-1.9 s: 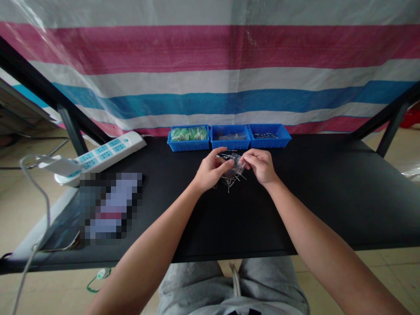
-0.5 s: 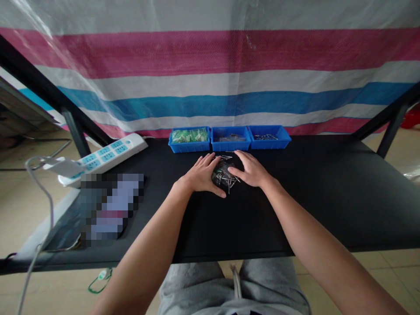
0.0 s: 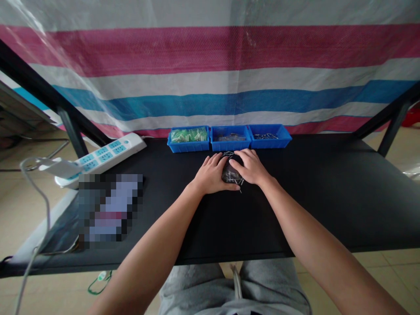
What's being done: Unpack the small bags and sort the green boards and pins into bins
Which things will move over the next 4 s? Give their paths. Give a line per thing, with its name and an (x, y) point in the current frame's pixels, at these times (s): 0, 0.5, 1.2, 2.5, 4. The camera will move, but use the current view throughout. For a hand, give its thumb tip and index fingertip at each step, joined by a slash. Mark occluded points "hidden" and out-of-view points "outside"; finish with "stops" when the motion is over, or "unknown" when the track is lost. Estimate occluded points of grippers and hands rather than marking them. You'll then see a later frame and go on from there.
left hand: (238, 189)/(228, 157) (233, 170)/(225, 152) (227, 165)/(225, 155) (229, 160)/(230, 161) (226, 159)/(226, 162)
right hand: (231, 161)/(233, 153) (244, 158)/(242, 162) (239, 158)/(233, 156) (235, 159)/(232, 156) (234, 159)/(238, 169)

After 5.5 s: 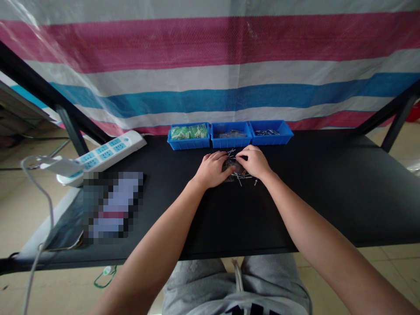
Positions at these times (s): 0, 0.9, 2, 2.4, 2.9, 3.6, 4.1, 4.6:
metal pin: hidden hidden (231, 158) (233, 156) (273, 133) hidden hidden hidden
left hand: (234, 167)/(231, 158) (231, 164)/(237, 152) (226, 153)/(225, 163) (225, 154)/(225, 156) (219, 153)/(219, 150) (209, 159)/(217, 156) (214, 155)/(218, 155) (229, 159)/(231, 160)
right hand: (237, 157)/(235, 157) (232, 159)/(235, 163) (234, 158)/(236, 159) (238, 154)/(241, 163) (281, 130)/(279, 132) (244, 154)/(242, 156) (242, 155)/(240, 158) (235, 158)/(238, 168)

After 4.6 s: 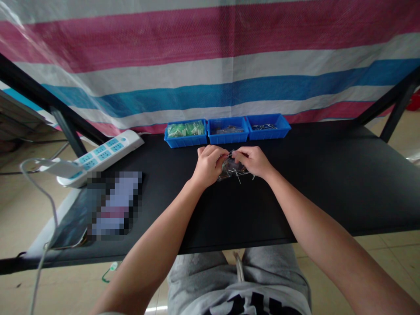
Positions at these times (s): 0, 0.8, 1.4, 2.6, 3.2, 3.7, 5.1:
small clear plastic bag: (235, 166) (235, 166) (235, 166) (234, 165) (228, 158) (227, 158) (228, 162)
pile of metal pins: (236, 171) (236, 171) (236, 171) (237, 170) (231, 163) stops
metal pin: (230, 154) (230, 154) (270, 121) hidden hidden hidden hidden
left hand: (226, 155)/(228, 155) (225, 155)/(225, 157) (223, 152)/(222, 156) (237, 179)/(231, 155) (234, 171)/(226, 149) (228, 159)/(228, 150) (227, 156)/(225, 152)
right hand: (231, 153)/(236, 164) (232, 152)/(236, 161) (274, 124)/(271, 126) (254, 180)/(257, 174) (238, 160)/(241, 162) (240, 151)/(244, 156) (231, 153)/(234, 160)

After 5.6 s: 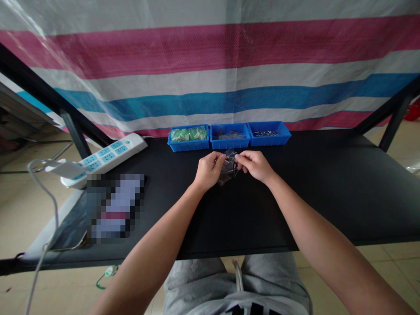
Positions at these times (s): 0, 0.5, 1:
metal pin: (234, 157) (242, 150) (268, 133)
left hand: (225, 156)/(225, 162) (225, 157)/(226, 155) (220, 157)/(221, 152)
right hand: (234, 157)/(237, 164) (249, 148)/(252, 154) (273, 137)/(271, 134)

